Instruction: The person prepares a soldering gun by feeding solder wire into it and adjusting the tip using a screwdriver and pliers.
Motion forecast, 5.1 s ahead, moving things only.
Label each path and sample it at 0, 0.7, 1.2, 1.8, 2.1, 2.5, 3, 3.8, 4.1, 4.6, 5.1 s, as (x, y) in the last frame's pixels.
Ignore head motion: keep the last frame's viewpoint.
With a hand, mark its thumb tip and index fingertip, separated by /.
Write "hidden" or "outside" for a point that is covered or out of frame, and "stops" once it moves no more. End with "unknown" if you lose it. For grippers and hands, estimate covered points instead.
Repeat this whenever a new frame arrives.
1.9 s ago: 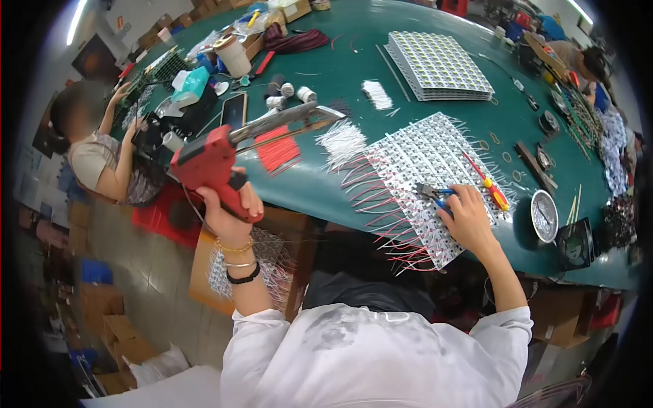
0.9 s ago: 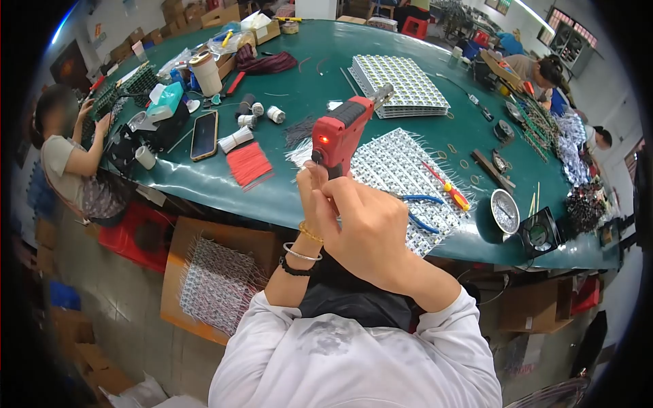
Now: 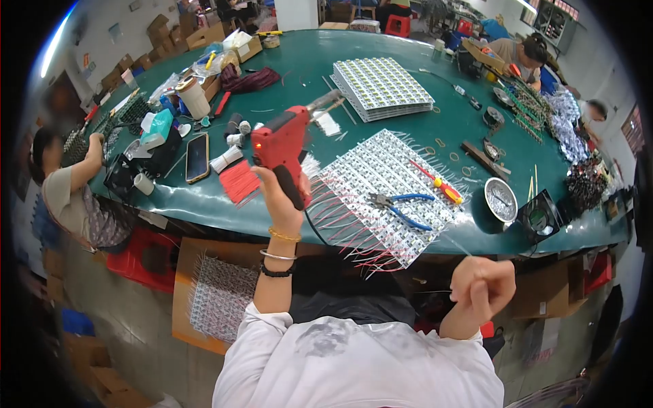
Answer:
red soldering gun: (287, 138) (282, 156) (274, 161) (282, 169) (278, 172) (269, 168) (265, 166) (270, 166) (270, 166) (272, 166) (283, 161)
thin solder wire: (456, 246) (325, 233) (323, 233) (332, 176) (369, 175) (430, 175) (423, 170) (421, 170) (421, 170) (422, 169) (377, 213)
left hand: (250, 167)/(291, 183) (298, 188)/(314, 189) (294, 192)/(294, 174) (304, 203)/(299, 179) (296, 203)/(290, 177) (281, 207)/(288, 179) (275, 208)/(284, 179) (280, 204)/(286, 177) (281, 205)/(287, 178) (283, 205)/(287, 178) (297, 200)/(294, 176)
right hand: (473, 280)/(479, 270) (344, 247)/(338, 235) (342, 237)/(340, 228) (349, 174)/(335, 178) (410, 180)/(402, 180) (433, 180)/(437, 179) (426, 177)/(430, 176) (425, 176)/(429, 175) (425, 176)/(429, 175) (425, 177)/(429, 176) (382, 218)/(389, 210)

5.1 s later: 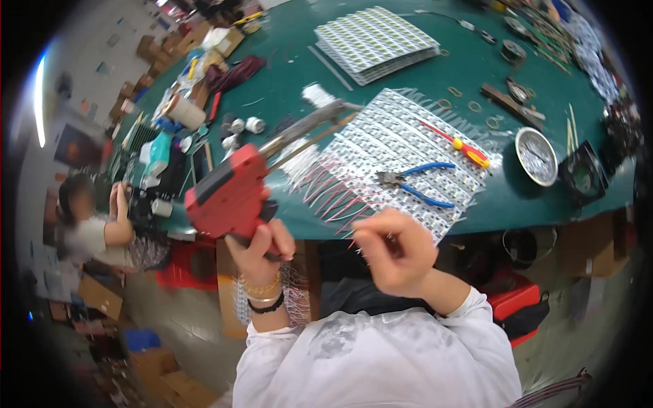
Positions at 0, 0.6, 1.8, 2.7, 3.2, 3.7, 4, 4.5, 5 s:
red soldering gun: (238, 184) (245, 177) (207, 201) (192, 218) (190, 219) (190, 221) stops
blue-handled pliers: (408, 180) (408, 180) (409, 168) (393, 182) (376, 196) (369, 204) (364, 211) (356, 232) (343, 237)
thin solder wire: (347, 231) (266, 239) (232, 256) (229, 260) stops
left hand: (258, 226)/(261, 191) (232, 233)/(262, 208) (191, 262)/(233, 207) (166, 268)/(224, 230) (176, 266)/(220, 218) (177, 268)/(217, 216) (176, 268)/(217, 220) (177, 270)/(217, 223) (173, 272)/(217, 217)
right hand: (356, 234)/(361, 224) (275, 244)/(276, 235) (421, 185)/(427, 176) (436, 207)/(464, 177) (425, 218)/(451, 188) unknown

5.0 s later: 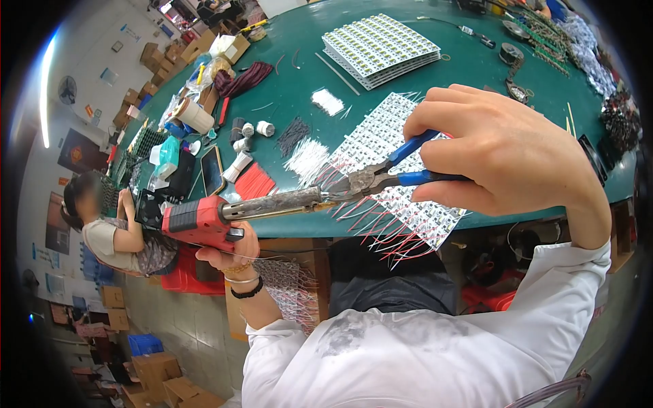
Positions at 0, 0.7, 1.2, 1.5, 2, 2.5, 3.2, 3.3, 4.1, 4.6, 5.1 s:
red soldering gun: (209, 218) (212, 218) (221, 208) (213, 205) (207, 214) (207, 224) (205, 220) (204, 221) (200, 224) (208, 226) (204, 228)
blue-handled pliers: (397, 170) (407, 166) (403, 186) stops
red and yellow screwdriver: (448, 136) (448, 136) (448, 136) (452, 143) (376, 144) (295, 141) (299, 144) (303, 144) (269, 161) (235, 187) (242, 192)
thin solder wire: (246, 257) (242, 255) (242, 246) (237, 240) (224, 240) (229, 248) hidden hidden hidden hidden hidden
left hand: (188, 267)/(235, 211) (190, 260)/(237, 228) (198, 254)/(246, 210) (197, 244)/(228, 198) (190, 239)/(218, 210) (187, 249)/(227, 234) (192, 248)/(230, 227) (191, 246)/(231, 227) (189, 242)/(226, 227) (190, 245)/(226, 236) (213, 245)/(225, 224)
right hand: (434, 198)/(452, 169) (415, 185)/(424, 173) (442, 161)/(449, 146) (464, 150)/(467, 142) (429, 143)/(429, 120) (371, 135)/(347, 123) (365, 138)/(340, 130) (364, 139)/(338, 131) (345, 144)/(335, 121) (349, 145)/(339, 125) (345, 140)/(341, 129)

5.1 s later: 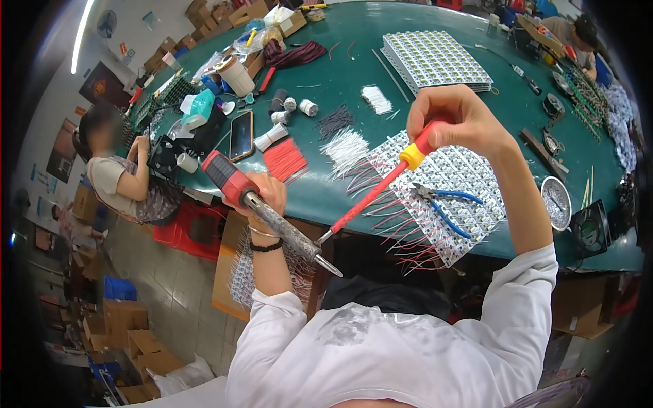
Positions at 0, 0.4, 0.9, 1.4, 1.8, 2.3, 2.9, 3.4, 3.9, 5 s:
red soldering gun: (238, 189) (238, 187) (244, 186) (246, 188) (250, 177) (254, 154) (258, 162) (257, 162) (262, 161) (258, 172)
red and yellow screwdriver: (408, 159) (407, 154) (415, 153) (415, 162) (431, 127) (499, 125) (444, 185) (447, 181) (430, 169) (432, 171)
left hand: (242, 209)/(264, 190) (211, 201)/(256, 207) (214, 202)/(256, 202) (219, 205)/(262, 201) (222, 206)/(270, 190) (229, 199)/(277, 162) (242, 211)/(274, 165) (241, 212)/(274, 166) (253, 214)/(271, 168) (257, 220)/(273, 170)
right hand: (424, 142)/(417, 130) (433, 156)/(419, 122) (444, 140)/(418, 126) (447, 143)/(419, 141) (454, 121)/(432, 115) (511, 149)/(515, 134) (451, 212)/(471, 189) (456, 206)/(477, 183) (438, 199)/(463, 174) (435, 201)/(467, 177)

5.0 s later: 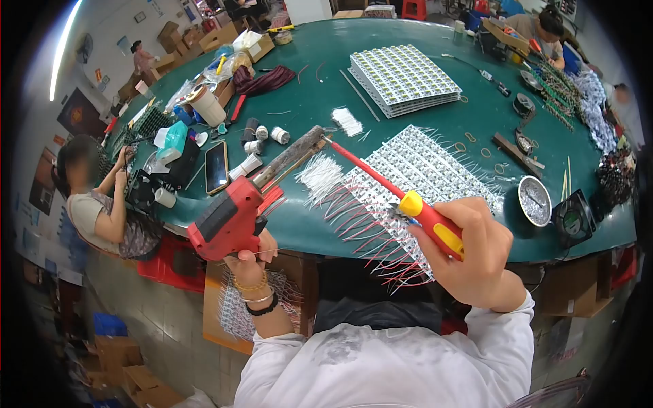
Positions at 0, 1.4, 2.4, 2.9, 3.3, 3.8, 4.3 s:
red soldering gun: (237, 211) (237, 215) (207, 195) (241, 189) (244, 190) (246, 199) (246, 198)
red and yellow screwdriver: (407, 201) (394, 193) (450, 186) (404, 193) (350, 194) (353, 213) (356, 215)
thin solder wire: (255, 254) (254, 257) (234, 243) hidden hidden hidden hidden
left hand: (241, 260)/(251, 207) (244, 265)/(249, 212) (200, 230)/(236, 202) (223, 201)/(257, 213) (247, 210)/(264, 228) (244, 213)/(264, 233) (248, 216)/(266, 232)
right hand: (412, 228)/(442, 202) (403, 216)/(412, 201) (452, 210)/(457, 193) (414, 209)/(415, 181) (367, 206)/(360, 177) (371, 220)/(362, 192) (373, 222)/(365, 194)

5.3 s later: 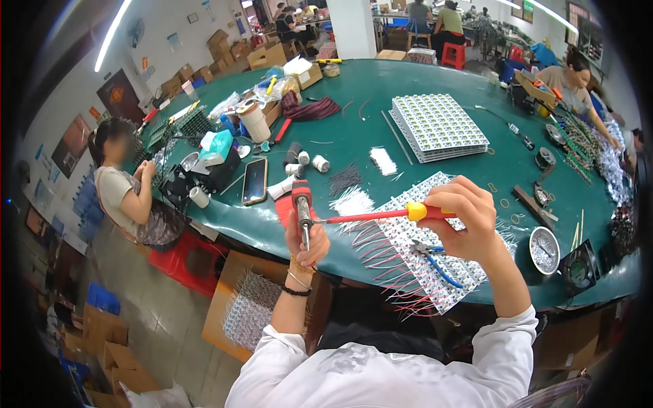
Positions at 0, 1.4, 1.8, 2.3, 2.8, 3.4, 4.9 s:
red soldering gun: (300, 202) (307, 206) (304, 203) (290, 208) (275, 210) (261, 212) (318, 198)
blue-handled pliers: (432, 256) (432, 256) (432, 256) (432, 256) (429, 248) (451, 234) (449, 197)
red and yellow screwdriver: (412, 212) (419, 237) (431, 206) (438, 198) stops
thin solder wire: hidden hidden hidden (291, 260) (283, 258) (273, 259) (316, 260)
left hand: (288, 212)/(313, 233) (291, 214)/(319, 232) (286, 214)/(315, 230) (265, 228)/(295, 250) (255, 236)/(291, 242) (241, 241)/(284, 230) (294, 219)/(329, 225)
right hand: (416, 221)/(429, 203) (414, 256)/(439, 241) (429, 215)/(443, 203) (447, 210)/(446, 197) (433, 263)/(443, 248) (456, 257)/(461, 245) (443, 215)/(465, 209)

